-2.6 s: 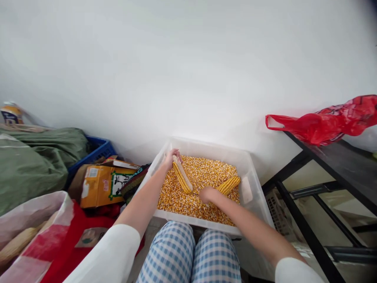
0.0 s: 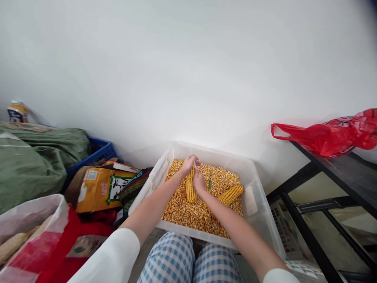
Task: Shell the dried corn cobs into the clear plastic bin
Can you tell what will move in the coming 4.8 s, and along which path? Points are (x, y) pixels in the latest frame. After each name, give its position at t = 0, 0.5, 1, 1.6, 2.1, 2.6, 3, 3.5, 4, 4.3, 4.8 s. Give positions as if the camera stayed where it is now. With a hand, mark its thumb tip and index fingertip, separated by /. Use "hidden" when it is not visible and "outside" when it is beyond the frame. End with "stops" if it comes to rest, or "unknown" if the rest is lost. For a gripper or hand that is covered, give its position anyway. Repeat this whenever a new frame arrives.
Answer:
partly shelled corn cob: (191, 186) (191, 187) (191, 185) (193, 181) (194, 177) (190, 176) (194, 175) (190, 174) (189, 172) (192, 173) (191, 170)
left hand: (196, 159)/(198, 159) (196, 160)/(198, 161) (192, 159)/(193, 159) (191, 153)/(191, 151) (189, 151)/(189, 149) (184, 149)/(183, 147) (186, 149)/(186, 146) (182, 148)/(182, 145) (177, 148)/(176, 146) stops
right hand: (197, 168)/(191, 172) (199, 169)/(193, 171) (197, 169)/(188, 173) (194, 167)/(189, 175) (196, 165)/(190, 168) (192, 166)/(187, 172) (204, 164)/(195, 171) (195, 166)/(190, 175) (191, 170)/(187, 173) (199, 165)/(191, 172) (200, 165)/(195, 171)

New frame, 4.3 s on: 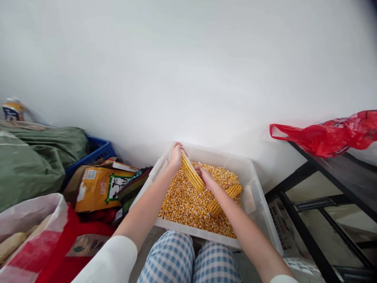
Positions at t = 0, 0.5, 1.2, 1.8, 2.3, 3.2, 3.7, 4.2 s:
partly shelled corn cob: (192, 172) (191, 169) (189, 166) (185, 163) (182, 162) (181, 162) (180, 162) (181, 158)
left hand: (181, 147)/(180, 145) (178, 146)/(178, 144) (175, 144)/(174, 142) (169, 142)/(168, 140) (166, 142)/(165, 141) (165, 142)/(164, 141) (166, 140)/(165, 140) (162, 139)/(162, 138)
right hand: (198, 164)/(191, 171) (199, 165)/(195, 170) (200, 164)/(196, 171) (201, 161)/(196, 168) (197, 164)/(193, 167) (196, 168)/(192, 170) (195, 170)/(193, 173) (201, 169)/(200, 172)

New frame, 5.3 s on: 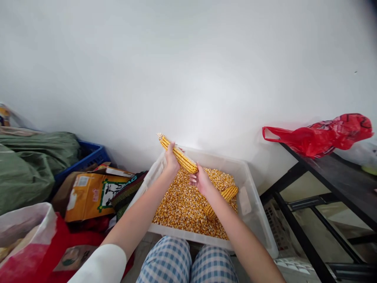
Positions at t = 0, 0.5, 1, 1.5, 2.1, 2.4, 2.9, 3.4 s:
partly shelled corn cob: (178, 156) (179, 157) (180, 158) (179, 156) (184, 181) (185, 182) stops
green-handled shelling tool: (206, 188) (206, 188) (206, 188) (206, 188) (195, 179) (190, 174) (192, 170) (193, 171)
left hand: (173, 143)/(177, 148) (173, 144)/(177, 148) (173, 145)/(178, 149) (178, 146)/(178, 147) (191, 155)/(191, 159) (192, 154)/(195, 161) (194, 155)/(196, 162) (191, 156)/(192, 165)
right hand: (198, 162)/(190, 169) (198, 164)/(191, 165) (198, 165)/(190, 166) (210, 167)/(207, 174) (199, 174)/(199, 180) (190, 174)/(190, 178) (193, 171)/(193, 178) (194, 172)/(195, 178)

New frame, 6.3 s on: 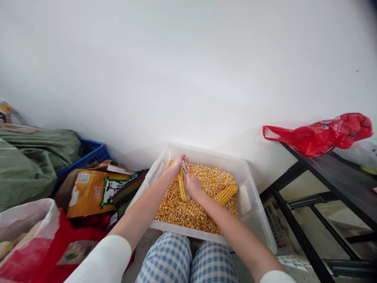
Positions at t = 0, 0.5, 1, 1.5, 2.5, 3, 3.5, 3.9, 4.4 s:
green-handled shelling tool: (184, 171) (184, 172) (186, 173) (185, 182) (189, 199) (190, 200) (205, 186) hidden hidden
right hand: (185, 176)/(186, 178) (187, 179)/(187, 179) (191, 181)/(189, 180) (190, 189)/(190, 187) (196, 203)/(195, 204) (197, 204)/(195, 205) (205, 193)/(206, 184) (192, 164)/(190, 160) unknown

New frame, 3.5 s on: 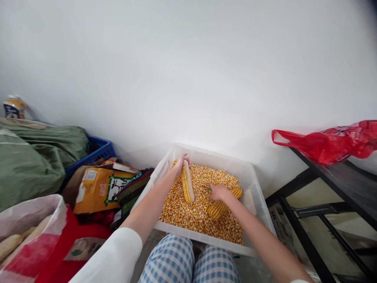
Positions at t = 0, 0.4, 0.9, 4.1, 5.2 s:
partly shelled corn cob: (187, 182) (192, 189) (193, 185) (203, 184) (199, 188)
green-handled shelling tool: (209, 189) hidden hidden (213, 199) (213, 199)
left hand: (187, 155)/(189, 164) (199, 156)/(203, 167) (198, 158)/(203, 166) (206, 154)/(210, 161) (205, 160)/(206, 167)
right hand: (210, 196)/(210, 187) (198, 166)/(195, 162) unknown

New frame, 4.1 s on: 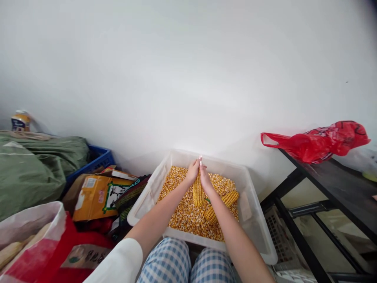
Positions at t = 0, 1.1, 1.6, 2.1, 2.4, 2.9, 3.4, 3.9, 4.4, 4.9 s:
partly shelled corn cob: (198, 186) (195, 191) (193, 194) (197, 187) (196, 189) (197, 187) (197, 190) (195, 188) (195, 185) (195, 185)
left hand: (200, 158)/(205, 164) (199, 164)/(201, 170) (201, 165)/(201, 173) (195, 160)/(198, 166) (198, 162)/(199, 168) (196, 161)/(197, 167) (196, 161)/(197, 166) (193, 160)/(196, 164) (187, 157)/(193, 164) (188, 158)/(192, 163)

